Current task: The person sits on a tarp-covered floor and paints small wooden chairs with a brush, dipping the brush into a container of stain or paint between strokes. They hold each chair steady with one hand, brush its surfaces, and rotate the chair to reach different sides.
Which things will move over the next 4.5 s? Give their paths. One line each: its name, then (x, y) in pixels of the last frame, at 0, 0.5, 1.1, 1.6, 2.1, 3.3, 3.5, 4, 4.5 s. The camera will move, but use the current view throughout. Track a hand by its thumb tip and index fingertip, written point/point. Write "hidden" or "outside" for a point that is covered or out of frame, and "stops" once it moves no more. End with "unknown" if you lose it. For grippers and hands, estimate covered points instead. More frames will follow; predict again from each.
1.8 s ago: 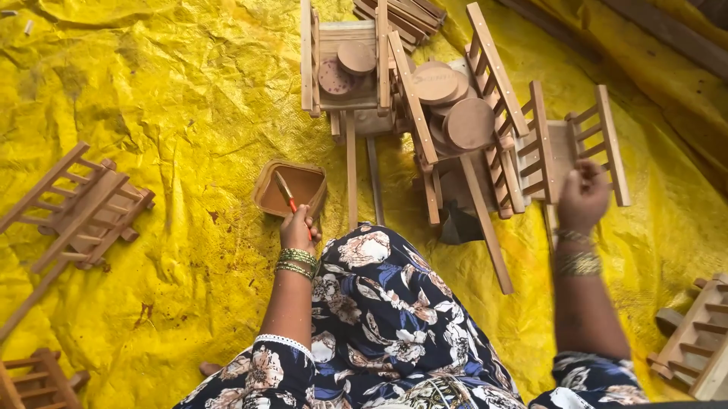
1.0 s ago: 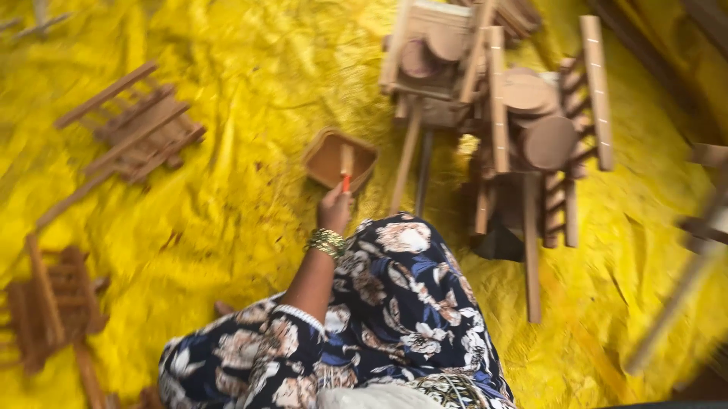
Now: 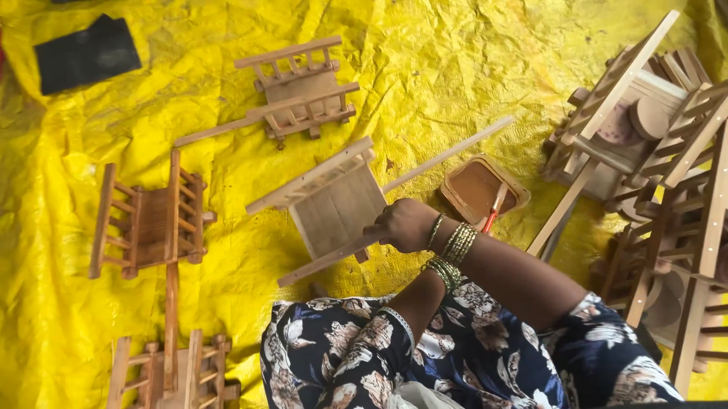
pale wooden toy cart with long pole: (338, 211) (342, 222) (351, 217) (351, 217) (340, 216) (347, 199) (357, 194) (366, 202) (363, 206)
red-handled paintbrush: (495, 210) (474, 211) (472, 210) (491, 205) (500, 203) (512, 201) (516, 203) (518, 203) (525, 204)
left hand: (504, 230)/(505, 216) (483, 229)/(481, 212) (466, 223)/(468, 218) (451, 223)/(439, 204) (399, 208)/(390, 207) (270, 226)/(286, 218) (280, 220)/(298, 218) (295, 206)/(306, 213) (289, 204)/(294, 206)
right hand: (384, 246)/(366, 236) (386, 241)/(371, 231) (474, 233)/(467, 213) (484, 210)/(487, 199) (495, 200)/(498, 198) (518, 196)/(516, 195) (520, 198)/(519, 197) (524, 200)/(521, 199) (532, 197)/(526, 199)

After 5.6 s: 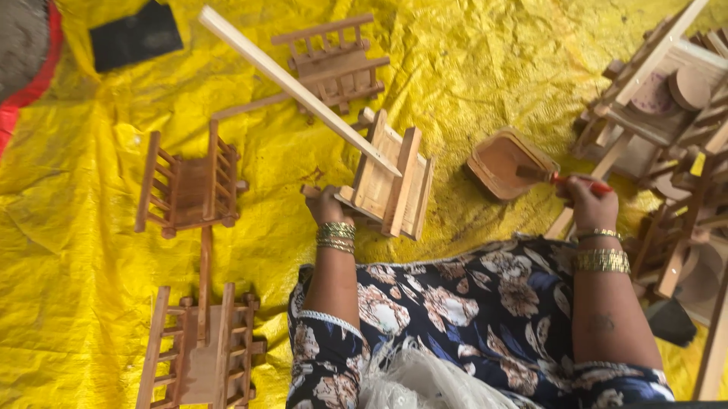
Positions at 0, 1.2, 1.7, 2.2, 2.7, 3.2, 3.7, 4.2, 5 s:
pale wooden toy cart with long pole: (387, 180) (406, 196) (402, 197) (402, 197) (402, 198) (399, 195) (401, 195) stops
red-handled paintbrush: (560, 178) (461, 179) (453, 193) (477, 172) (462, 183) (460, 193) (477, 175) (462, 193) (480, 177)
left hand: (333, 186)/(316, 181) (349, 186)/(335, 178) stops
right hand: (571, 179)/(568, 176) (481, 174)/(475, 171) (461, 198)/(455, 194) (483, 180)/(477, 175) (474, 193)/(467, 188) (467, 198)/(460, 192) (481, 185)/(477, 180) (472, 194)/(464, 193) (486, 183)/(481, 178)

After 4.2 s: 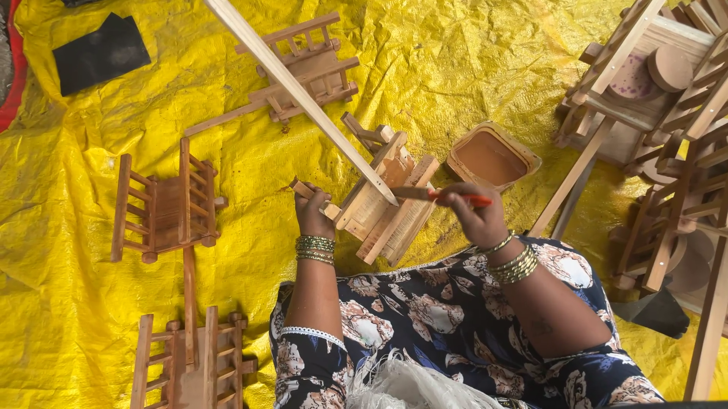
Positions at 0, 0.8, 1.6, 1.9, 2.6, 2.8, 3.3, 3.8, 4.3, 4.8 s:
red-handled paintbrush: (439, 195) (456, 177) (455, 177) (441, 190) (454, 185) (452, 184) (445, 185) (452, 189) (447, 200) (467, 188)
right hand: (450, 196)/(443, 195) (463, 183)/(458, 178) (461, 190)/(456, 184) (454, 196)/(445, 193) (467, 183)/(460, 182) (465, 189)/(460, 185) (459, 189)/(454, 187) (461, 189)/(457, 188) (455, 199)/(452, 197) (471, 192)/(467, 190)

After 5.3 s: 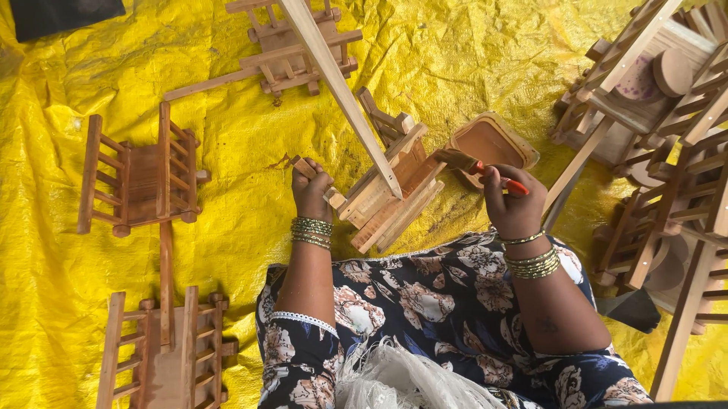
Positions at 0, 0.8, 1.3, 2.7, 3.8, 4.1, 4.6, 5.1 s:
pale wooden toy cart with long pole: (387, 189) (389, 188) (386, 182) (375, 164) (366, 159) stops
red-handled paintbrush: (482, 169) (467, 172) (440, 194) (465, 204) (370, 207) (375, 201) (382, 201) (372, 216)
left hand: (326, 176)/(314, 165) (327, 173)/(315, 163) (324, 172)/(309, 164) (294, 161)/(273, 158) (304, 165)/(292, 162) (303, 162)/(294, 161) (302, 163)/(288, 163) (301, 163)/(288, 163)
right hand: (487, 172)/(484, 171) (469, 176)/(467, 173) (453, 189)/(449, 184) (487, 205)/(473, 196) (371, 223)/(371, 200) (374, 219)/(374, 195) (379, 219)/(377, 200) (378, 228)/(374, 213)

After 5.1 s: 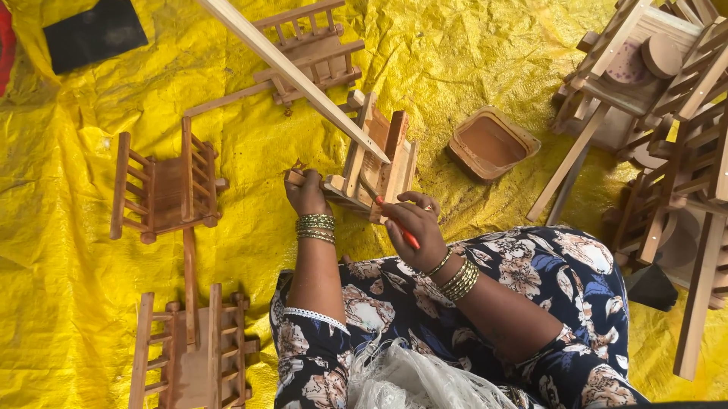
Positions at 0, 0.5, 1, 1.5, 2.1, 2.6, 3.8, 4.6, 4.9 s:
red-handled paintbrush: (384, 209) (388, 213) (420, 189) (407, 211) (392, 214) (402, 195) (383, 214) (408, 211) (413, 205)
left hand: (313, 168)/(301, 168) (312, 169)/(300, 170) (316, 168)/(305, 169) (313, 171)/(301, 172) (316, 169)/(303, 170) (319, 166)/(310, 167) (311, 169)/(300, 170) (313, 170)/(302, 171) (325, 169)/(316, 171)
right hand: (391, 221)/(386, 206) (396, 227)/(388, 214) (430, 198)/(422, 193) (421, 215)/(410, 212) (397, 230)/(393, 215) (403, 215)/(399, 196) (391, 233)/(384, 218) (417, 219)/(408, 213) (414, 213)/(409, 209)

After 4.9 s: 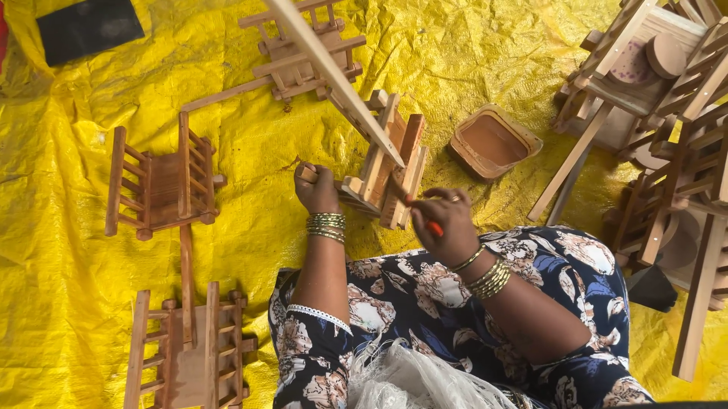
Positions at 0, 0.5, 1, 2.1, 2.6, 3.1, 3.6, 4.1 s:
pale wooden toy cart with long pole: (384, 162) (383, 159) (368, 156) (368, 157) (363, 156) (369, 157) (373, 160) (374, 165)
red-handled paintbrush: (413, 203) (404, 216) (407, 197) (376, 204) (389, 204) (394, 213) (407, 207) (410, 197)
left hand: (324, 166)/(315, 168) (319, 169)/(310, 170) (306, 172)/(298, 174) (303, 171)/(294, 174) (299, 171)/(291, 174) (304, 169)/(296, 172) stops
right hand: (414, 212)/(409, 207) (409, 222)/(403, 219) (404, 217)/(401, 201) (381, 223)/(379, 195) (389, 238)/(384, 214) (401, 234)/(395, 216) (408, 226)/(402, 214) (411, 219)/(403, 206)

